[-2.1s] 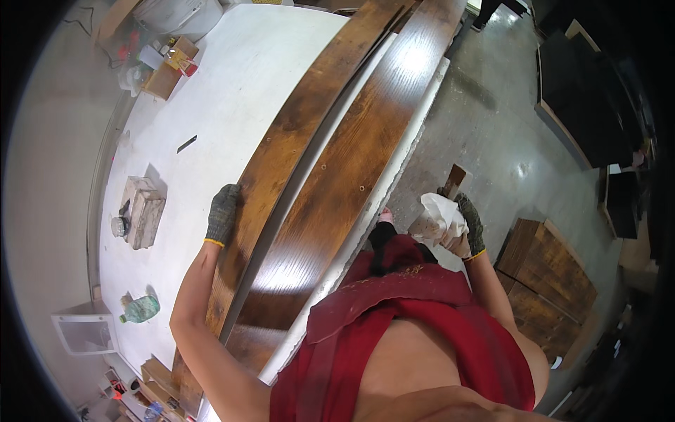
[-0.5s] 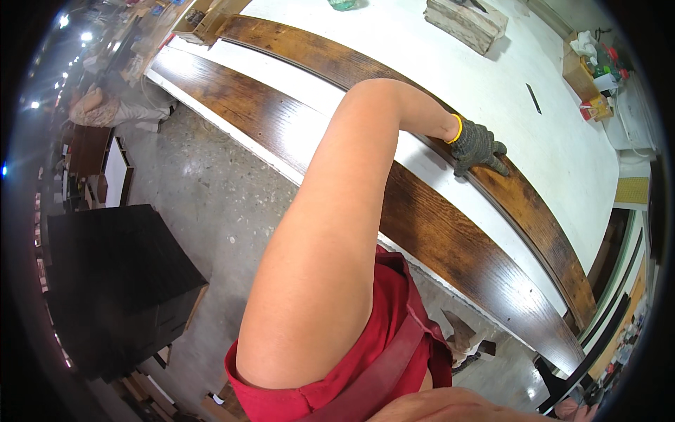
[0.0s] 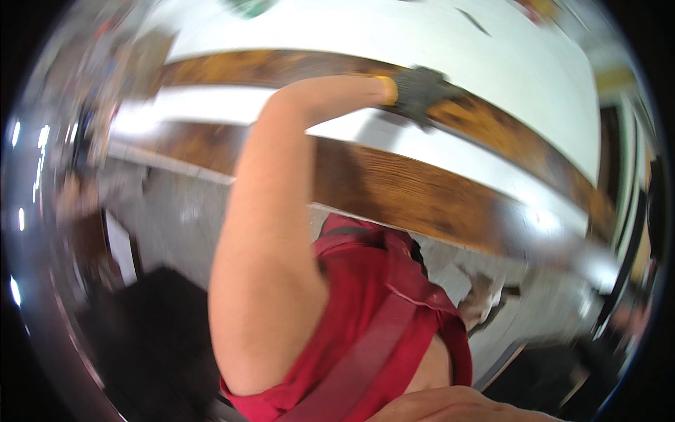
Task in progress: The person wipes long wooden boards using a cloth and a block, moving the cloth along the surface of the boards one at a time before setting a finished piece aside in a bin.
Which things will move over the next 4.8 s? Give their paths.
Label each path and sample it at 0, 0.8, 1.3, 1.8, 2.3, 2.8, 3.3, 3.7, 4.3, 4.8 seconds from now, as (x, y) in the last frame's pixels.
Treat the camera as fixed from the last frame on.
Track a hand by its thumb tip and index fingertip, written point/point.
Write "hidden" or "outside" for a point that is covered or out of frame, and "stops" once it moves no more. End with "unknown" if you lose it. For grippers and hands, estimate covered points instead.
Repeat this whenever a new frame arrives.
long narrow brown wooden board: (406, 93) (368, 57) stops
crumpled white cloth: (480, 295) (535, 253) (578, 214) (615, 240) (589, 215) (440, 176) (346, 149) (161, 140) (224, 147) (133, 138)
small white and brown block: (508, 292) (575, 249) (606, 201) (585, 183) (548, 157) (476, 121) (534, 153) (534, 142) (409, 102) (477, 110)
left hand: (430, 127)/(459, 92) (427, 224)/(494, 180) (404, 209)/(470, 170) (393, 209)/(443, 157) (414, 209)/(468, 167) (439, 194)/(462, 131) (386, 199)/(394, 183) (168, 124)/(164, 119) (254, 152)/(244, 126) (136, 131)/(130, 123)
right hand: (505, 268)/(499, 252) (548, 258)/(576, 253) (598, 209)/(606, 205) (629, 230)/(639, 239) (605, 206)/(622, 204) (456, 141)/(488, 126) (518, 159)/(518, 146) (521, 153)/(518, 146) (398, 125)/(421, 108) (463, 124)/(484, 117)

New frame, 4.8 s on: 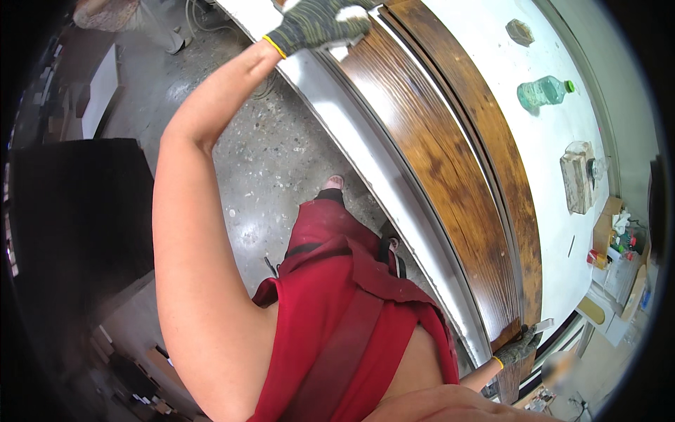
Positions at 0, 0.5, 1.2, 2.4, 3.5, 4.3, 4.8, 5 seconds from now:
crumpled white cloth: (343, 23) (336, 25) (327, 29) (380, 66) (365, 63) (278, 148) stops
small white and brown block: (542, 326) (541, 325) (555, 279) outside outside outside outside (369, 14)
left hand: (362, 27)/(365, 4) outside (349, 36)/(353, 12) (411, 111)/(423, 93) (406, 111)/(415, 89) (288, 156)/(297, 137) (285, 156)/(293, 142) (287, 154)/(295, 137)
right hand: (535, 328)/(539, 327) (534, 327)/(538, 327) (544, 282)/(550, 276) outside (253, 4)/outside outside (341, 8)/outside (367, 35)/(386, 11)

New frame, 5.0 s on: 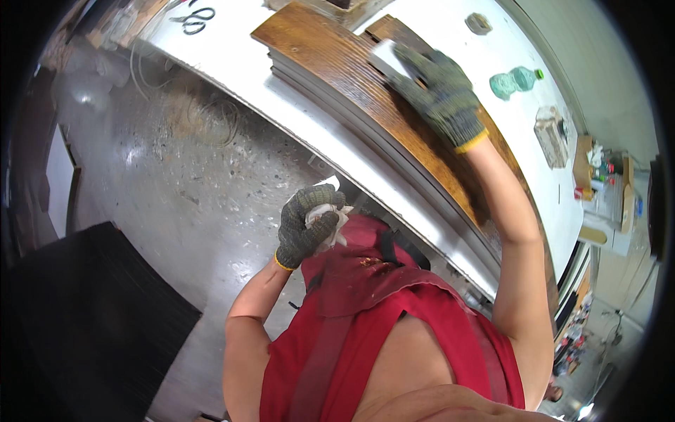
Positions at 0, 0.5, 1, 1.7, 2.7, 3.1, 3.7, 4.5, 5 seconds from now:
crumpled white cloth: (327, 214) (349, 197) (368, 112) (368, 108) (387, 143) (373, 149) (443, 176) (503, 240) (515, 270)
small white and brown block: (388, 58) (409, 74) (338, 18) (394, 54) (449, 107) (500, 177) (516, 215) (548, 284) (552, 293)
left hand: (336, 220)/(335, 199) (359, 212)/(371, 192) (413, 149)/(425, 130) (414, 151)/(428, 138) (390, 150)/(398, 130) (373, 145)/(375, 108) (447, 181)/(454, 146) (503, 245)/(511, 225) (507, 279)/(520, 266)
right hand: (393, 83)/(402, 52) (411, 105)/(412, 75) (350, 25)/(349, 10) (406, 74)/(401, 41) (448, 135)/(451, 117) (487, 190)/(508, 178) (506, 217)/(519, 211) (544, 285)/(551, 287) (547, 291)/(556, 289)

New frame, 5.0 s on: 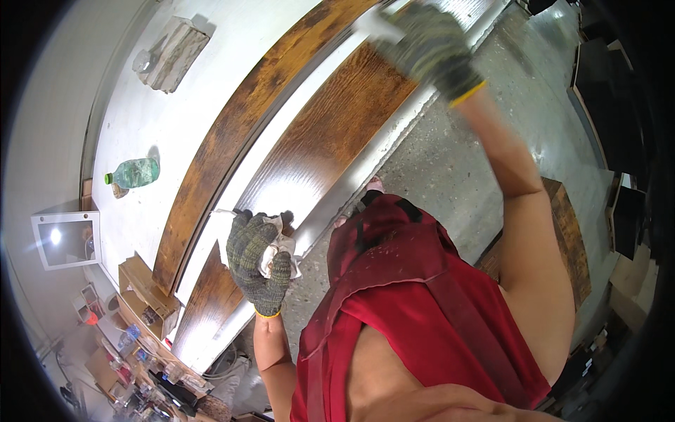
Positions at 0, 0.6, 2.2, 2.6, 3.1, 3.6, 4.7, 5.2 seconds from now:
crumpled white cloth: (272, 245) (277, 243) (397, 89) (461, 11) (465, 12) (469, 10) (459, 12) (458, 9)
small white and brown block: (378, 25) (391, 15) outside outside outside outside outside outside
left hand: (289, 253)/(270, 230) (288, 252)/(270, 227) (386, 69)/(357, 67) (471, 16)/(445, 2) (472, 17)/(449, 1) (473, 12)/outside (464, 13)/outside (464, 13)/outside
right hand: (371, 45)/(371, 14) (389, 28)/(400, 1) outside outside outside outside outside outside

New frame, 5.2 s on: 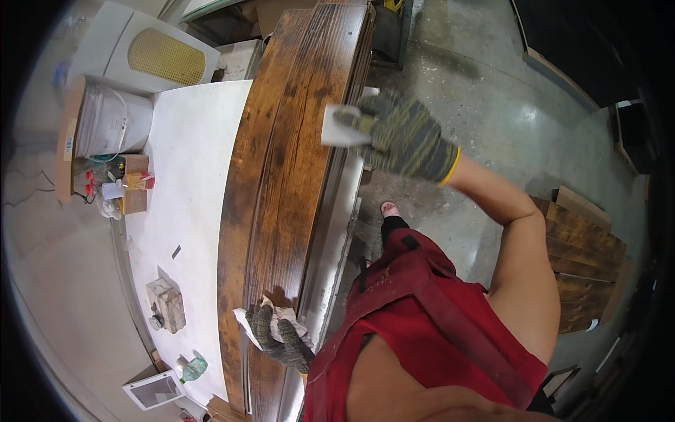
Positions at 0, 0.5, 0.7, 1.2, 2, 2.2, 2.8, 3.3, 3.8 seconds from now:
crumpled white cloth: (276, 321) (275, 321) (278, 337) (275, 390) (283, 404) (284, 408) (296, 408) outside outside
small white and brown block: (342, 126) (340, 145) (340, 153) (338, 173) (281, 372) (286, 360) (304, 274) (277, 387) (273, 421)
left hand: (281, 322)/(263, 310) (279, 330)/(267, 317) (271, 347)/(257, 332) (273, 397)/(258, 399) (285, 417)/(274, 414) (285, 415)/(276, 413) (295, 412)/(286, 414) outside outside
right hand: (355, 146)/(340, 107) (380, 13)/outside (378, 58)/(370, 30) (361, 186)/(336, 168) (294, 366)/(278, 368) (298, 355)/(283, 355) (322, 270)/(290, 277) (288, 384)/(272, 388) (279, 418)/(270, 421)

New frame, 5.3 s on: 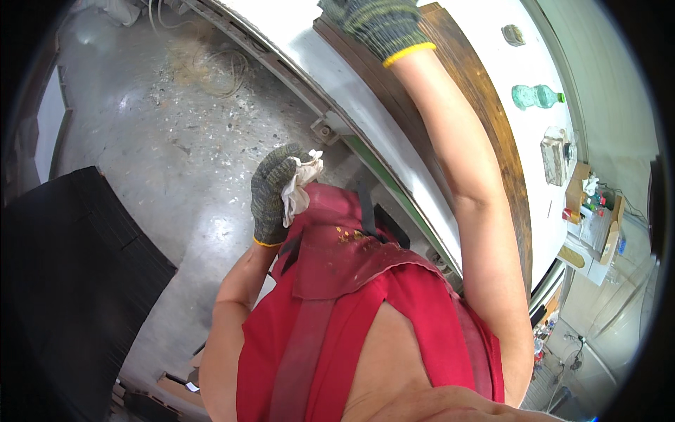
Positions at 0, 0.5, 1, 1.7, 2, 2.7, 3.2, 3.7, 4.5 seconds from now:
crumpled white cloth: (301, 184) (348, 196) (340, 196) (332, 191) (332, 189) (326, 185) (320, 189) (325, 190) (347, 191)
small white and brown block: hidden (480, 204) (422, 65) (450, 132) (377, 19) (417, 65) (441, 101) (460, 152) (477, 216)
left hand: (296, 175)/(298, 163) (349, 182)/(355, 166) (335, 184)/(339, 171) (323, 180)/(327, 166) (317, 176)/(324, 166) (313, 172)/(322, 160) (311, 175)/(317, 165) (312, 177)/(318, 165) (349, 184)/(354, 169)
right hand: (330, 4)/outside (471, 223)/(488, 200) (426, 91)/(435, 67) (449, 156)/(457, 122) (373, 39)/(380, 17) (365, 3)/outside (459, 119)/(438, 82) outside (478, 238)/(485, 209)

